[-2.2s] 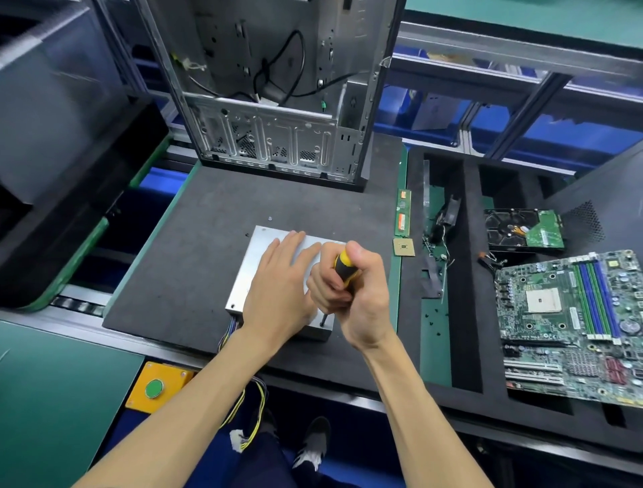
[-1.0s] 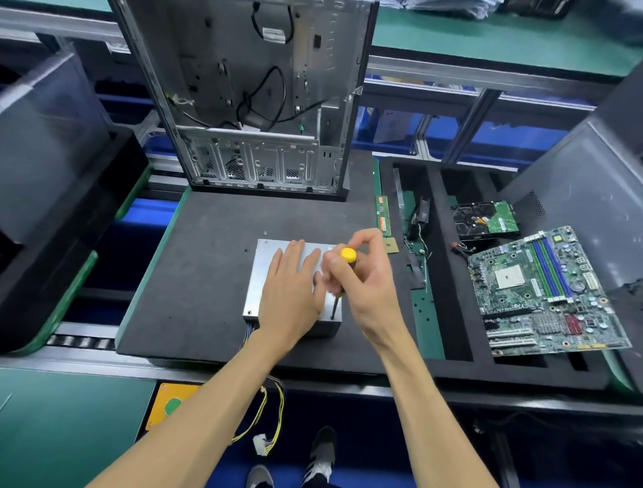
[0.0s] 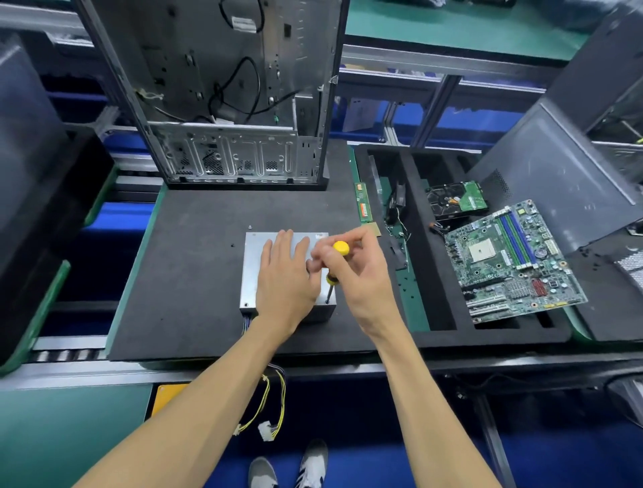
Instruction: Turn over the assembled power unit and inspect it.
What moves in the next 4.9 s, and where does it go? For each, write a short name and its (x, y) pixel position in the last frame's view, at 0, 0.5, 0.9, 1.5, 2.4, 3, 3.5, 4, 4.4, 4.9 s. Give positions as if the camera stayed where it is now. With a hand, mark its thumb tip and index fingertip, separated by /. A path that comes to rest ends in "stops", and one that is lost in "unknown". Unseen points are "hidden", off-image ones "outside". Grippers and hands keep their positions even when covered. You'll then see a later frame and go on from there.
yellow and black screwdriver: (336, 269) (343, 267) (341, 267) (336, 268) (333, 269) (333, 251) (317, 206) (314, 203) (332, 213) (366, 256)
small screw: (232, 246) (232, 246) (232, 246) (232, 246) (232, 246) (232, 246) (232, 246) (237, 237) (275, 220) (315, 271)
left hand: (307, 265)/(301, 242) (306, 264)/(300, 242) (307, 264)/(303, 249) (308, 270)/(302, 248) (310, 263)/(306, 251) (296, 260)/(302, 246) (218, 252)/(223, 243) (234, 241)/(236, 238) (272, 224)/(275, 219) (312, 276)/(315, 269)
right hand: (322, 248)/(332, 246) (342, 238)/(329, 226) (346, 239)/(322, 241) (331, 242)/(320, 233) (327, 242)/(314, 245) (331, 206)/(322, 224) (333, 169)/(338, 189) (330, 172)/(333, 189) (355, 181)/(357, 200) (398, 223)/(397, 243)

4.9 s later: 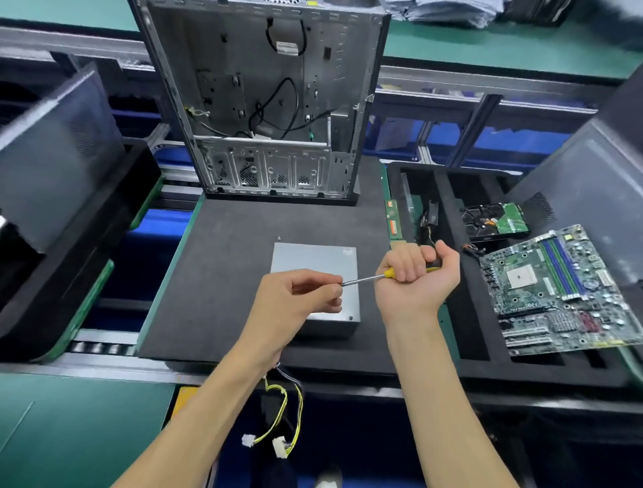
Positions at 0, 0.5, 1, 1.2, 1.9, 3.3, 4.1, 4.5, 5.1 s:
yellow and black screwdriver: (394, 273) (383, 295) (349, 280) (332, 274) (290, 267) (341, 205) (355, 196) (360, 214) (361, 246)
small screw: (341, 285) (332, 306) (293, 300) (281, 309) (263, 313) hidden hidden hidden hidden
small screw: (279, 237) (279, 237) (279, 237) (279, 237) (279, 237) (279, 237) (303, 212) (304, 231) (302, 263)
left hand: (337, 289)/(341, 282) (326, 310)/(333, 304) (249, 308)/(252, 297) (252, 321)/(256, 316) (261, 312)/(266, 318) (279, 243)/(280, 234) (300, 213)/(304, 211) (299, 232)/(306, 228) (298, 265)/(300, 259)
right hand: (429, 241)/(428, 262) (415, 266)/(415, 288) (388, 243)/(381, 267) (375, 226)/(353, 254) (304, 223)/(294, 259) (368, 185)/(358, 193) (389, 173)/(380, 185) (397, 190)/(389, 204) (402, 219)/(391, 236)

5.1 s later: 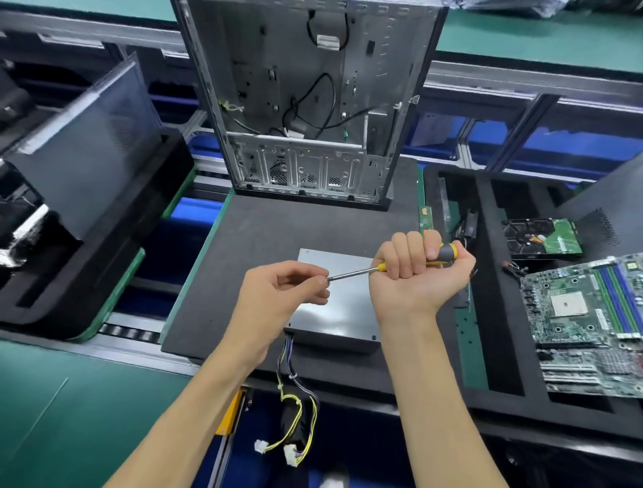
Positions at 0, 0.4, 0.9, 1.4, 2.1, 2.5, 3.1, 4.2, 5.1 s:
yellow and black screwdriver: (392, 266) (376, 275) (306, 283) (274, 295) (278, 291) (282, 289) (282, 293) (286, 290) (283, 301)
small screw: (328, 280) (313, 296) (283, 328) hidden hidden hidden hidden hidden hidden
left hand: (323, 281)/(326, 276) (274, 283)/(275, 276) (284, 320)/(288, 322) (283, 320)/(287, 321) (278, 322)/(287, 323) (277, 322)/(286, 320) (275, 323)/(286, 320) (274, 325)/(284, 317) (281, 321)/(286, 319)
right hand: (440, 241)/(428, 260) (425, 242)/(410, 265) (316, 241)/(313, 278) (272, 258)/(262, 284) (273, 262)/(256, 255) (278, 259)/(256, 249) (265, 271)/(279, 265) (287, 261)/(272, 254) (266, 276)/(277, 271)

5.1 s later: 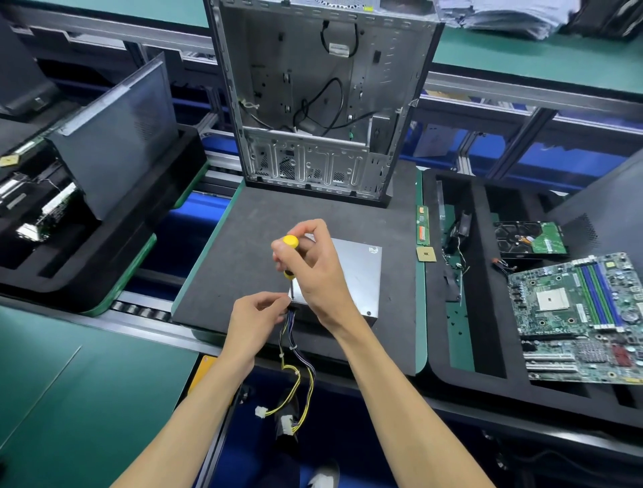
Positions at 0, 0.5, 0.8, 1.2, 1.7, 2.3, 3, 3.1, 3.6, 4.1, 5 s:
silver power supply unit: (338, 280) (338, 280) (338, 280) (338, 280) (338, 280) (338, 280) (338, 280) (338, 280) (337, 279) (335, 275) (326, 264)
yellow and black screwdriver: (290, 266) (300, 263) (298, 265) (294, 263) (292, 263) (350, 247) (393, 229) (394, 238) (396, 246) (388, 246) (384, 241)
small screw: hidden hidden hidden hidden hidden (292, 299) (292, 299) (292, 299) (292, 299) (289, 299) (275, 307)
left hand: (285, 295)/(290, 294) (285, 296)/(289, 294) (285, 296)/(288, 294) (285, 296)/(288, 295) (285, 296)/(287, 293) (296, 264)/(304, 264) (298, 238)/(298, 235) (296, 240)/(299, 238) (309, 235)/(314, 234) (311, 231)/(324, 232) (296, 235)/(304, 235)
right hand: (277, 243)/(287, 240) (291, 234)/(286, 231) (285, 242)/(289, 239) (297, 240)/(272, 235) (291, 242)/(273, 240) (373, 217)/(355, 209) (378, 221)/(385, 235) (374, 235)/(386, 244) (388, 247)/(391, 256) (373, 249)/(380, 250) (377, 235)/(378, 242)

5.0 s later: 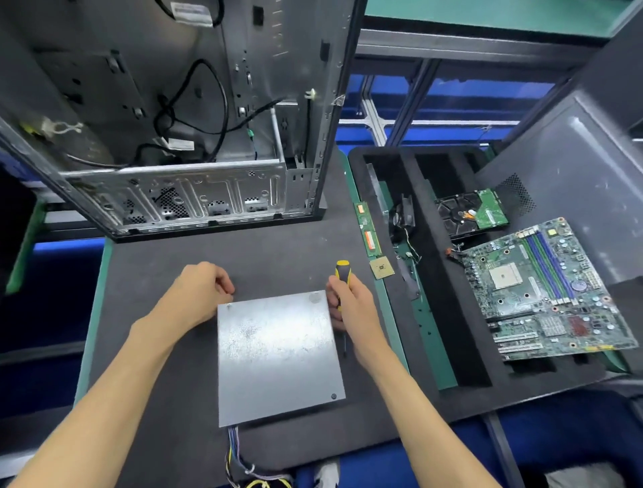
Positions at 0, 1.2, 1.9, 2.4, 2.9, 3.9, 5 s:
silver power supply unit: (278, 357) (278, 357) (278, 357) (278, 357) (275, 357) (277, 314) (195, 277)
yellow and black screwdriver: (344, 297) (420, 302) (433, 373) (436, 377) (436, 377) (436, 377) hidden
left hand: (219, 300)/(230, 300) (392, 294)/(392, 295) (436, 322)/(440, 326) (338, 293)/(346, 300) (210, 415)/(236, 432) (209, 308)/(219, 319) (151, 273)/(151, 276)
right hand: (328, 279)/(333, 292) (410, 287)/(418, 280) (425, 351)/(429, 347) (401, 296)/(398, 297) (284, 305)/(294, 299) (302, 284)/(309, 265) (240, 245)/(242, 232)

